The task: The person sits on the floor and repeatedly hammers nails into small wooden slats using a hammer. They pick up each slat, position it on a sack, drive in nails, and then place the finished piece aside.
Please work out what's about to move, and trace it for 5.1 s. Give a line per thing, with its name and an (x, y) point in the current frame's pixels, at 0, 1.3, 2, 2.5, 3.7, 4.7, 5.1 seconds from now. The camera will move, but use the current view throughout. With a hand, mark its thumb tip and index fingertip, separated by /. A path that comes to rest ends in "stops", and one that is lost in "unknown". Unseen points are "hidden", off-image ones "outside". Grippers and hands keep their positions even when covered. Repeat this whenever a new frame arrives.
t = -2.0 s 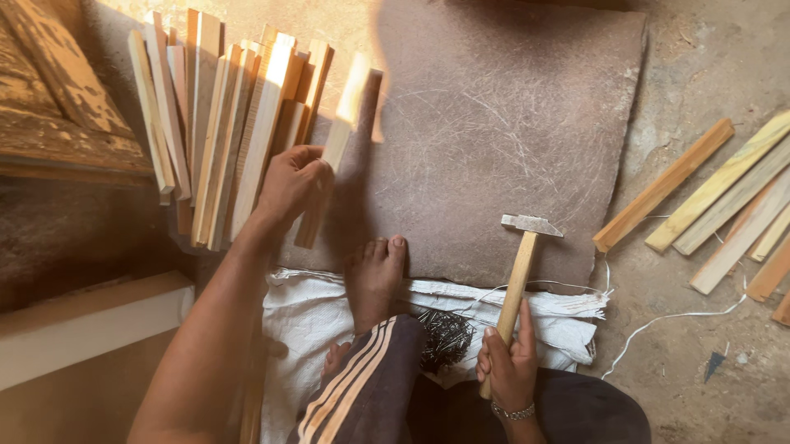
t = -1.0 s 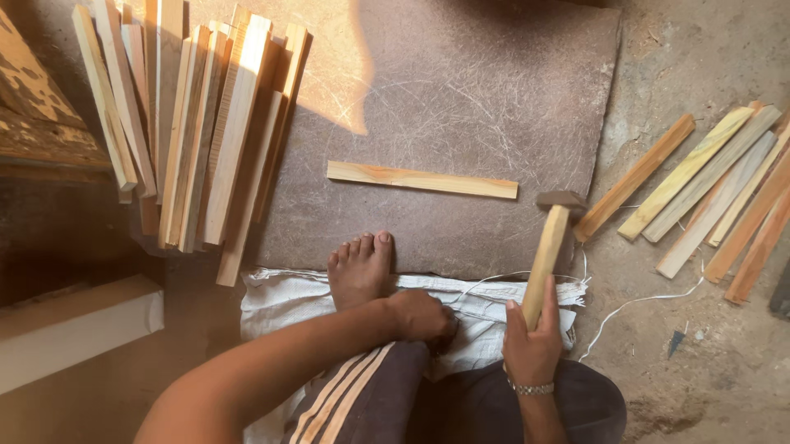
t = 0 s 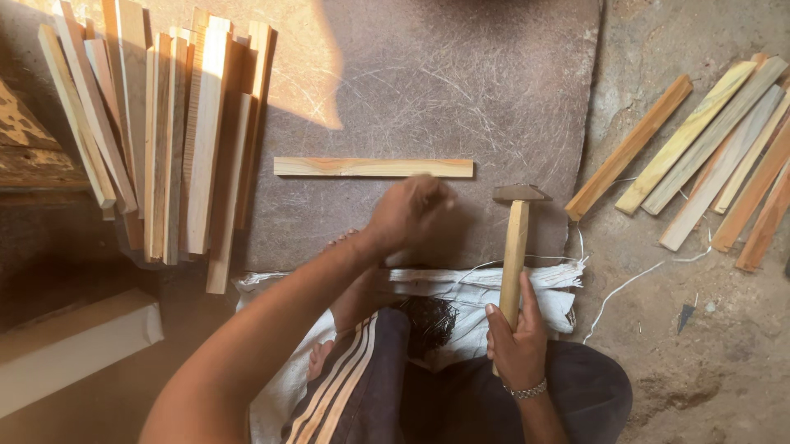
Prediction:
wooden-handled hammer: (512, 265) (500, 241) (513, 268) (521, 280) (470, 266) (520, 207) (508, 266)
pale yellow wooden slat: (373, 168) (373, 168) (373, 168) (467, 92) (356, 181) stops
left hand: (446, 206)/(447, 205) (468, 175)/(474, 124) (461, 182)/(468, 148) (444, 71)/(417, 24) (449, 290)/(456, 283) (433, 322)/(444, 318) (445, 238)/(452, 235)
right hand: (489, 307)/(523, 272) (488, 289)/(519, 251) (490, 309)/(523, 278) (494, 316)/(528, 285) (492, 291)/(521, 261) (494, 250)/(531, 213) (486, 306)/(517, 272)

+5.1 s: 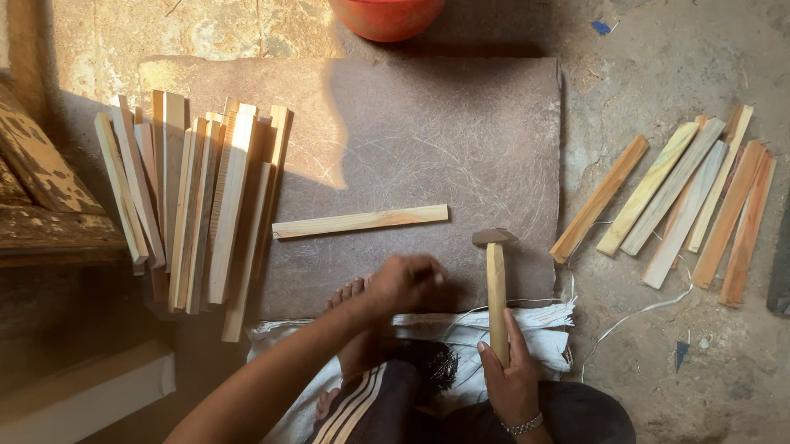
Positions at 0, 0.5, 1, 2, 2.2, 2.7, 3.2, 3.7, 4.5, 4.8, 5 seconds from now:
wooden-handled hammer: (497, 305) (497, 322) (497, 321) (530, 310) (467, 281) (476, 333) (481, 333) (480, 331) (494, 335) (496, 296) (486, 297)
pale yellow wooden slat: (360, 221) (360, 221) (360, 221) (360, 221) (360, 221) (363, 232) (623, 203) stops
wooden slat with reddish streak: (249, 253) (249, 253) (249, 253) (249, 253) (249, 253) (249, 253) (249, 253) (225, 279) (370, 244) (356, 249) (356, 249)
left hand: (437, 283)/(443, 280) (439, 221)/(440, 220) (436, 221)/(438, 221) (425, 229)/(424, 188) (419, 227)/(422, 188) (363, 240)/(361, 222) (423, 246)/(416, 216) (252, 242)/(230, 250) (408, 244)/(408, 234) (440, 380)/(447, 374) (433, 398)/(434, 396)
right hand: (481, 344)/(506, 310) (482, 364)/(508, 329) (480, 364)/(506, 329) (479, 343)/(516, 318) (458, 334)/(481, 298) (463, 376)/(484, 339) (471, 376)/(491, 337) (472, 372)/(490, 332) (479, 376)/(506, 339) (478, 342)/(507, 305) (473, 341)/(499, 303)

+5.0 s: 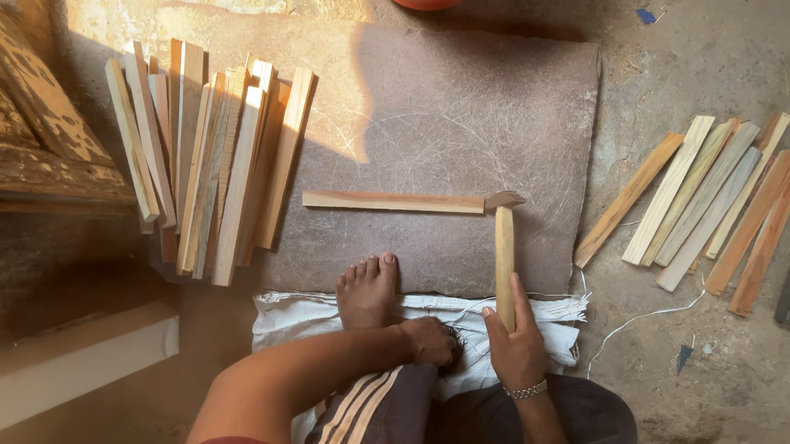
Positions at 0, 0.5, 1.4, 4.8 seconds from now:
wooden-handled hammer: (505, 269) (500, 276) (505, 293) hidden
left hand: (435, 363)/(435, 360) (439, 359)/(442, 357) (461, 196)/(465, 195) (489, 239)/(484, 234)
right hand: (487, 310)/(517, 277) (480, 311)/(511, 279) (483, 332)/(513, 301) unknown

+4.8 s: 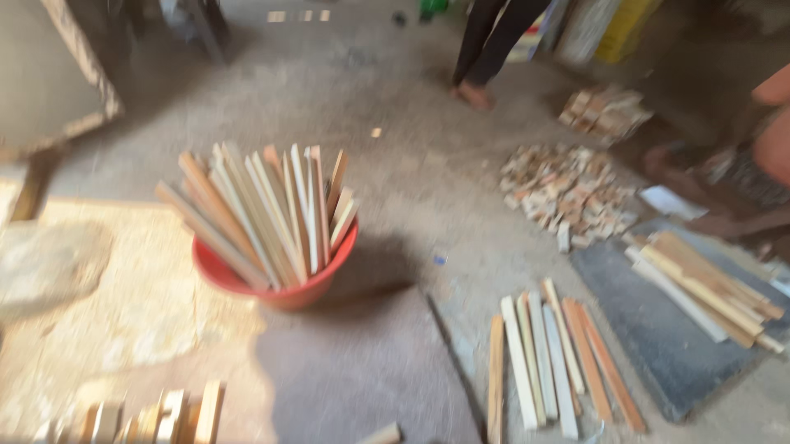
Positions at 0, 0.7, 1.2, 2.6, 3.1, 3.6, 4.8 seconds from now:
wooden-handled hammer: hidden outside outside (439, 437) outside outside outside
wooden slat with reddish streak: (380, 435) (380, 435) (380, 435) (380, 435) (380, 435) (408, 374) (528, 331)
light tan wooden slat: (207, 413) (207, 413) (207, 413) (207, 413) (207, 413) (207, 413) (344, 386)
left hand: (431, 438)/(426, 435) outside/(374, 443) (388, 400)/(391, 396) (379, 413)/(367, 368) (375, 423)/(365, 391) (419, 371)/(408, 360) (319, 433)/(321, 428)

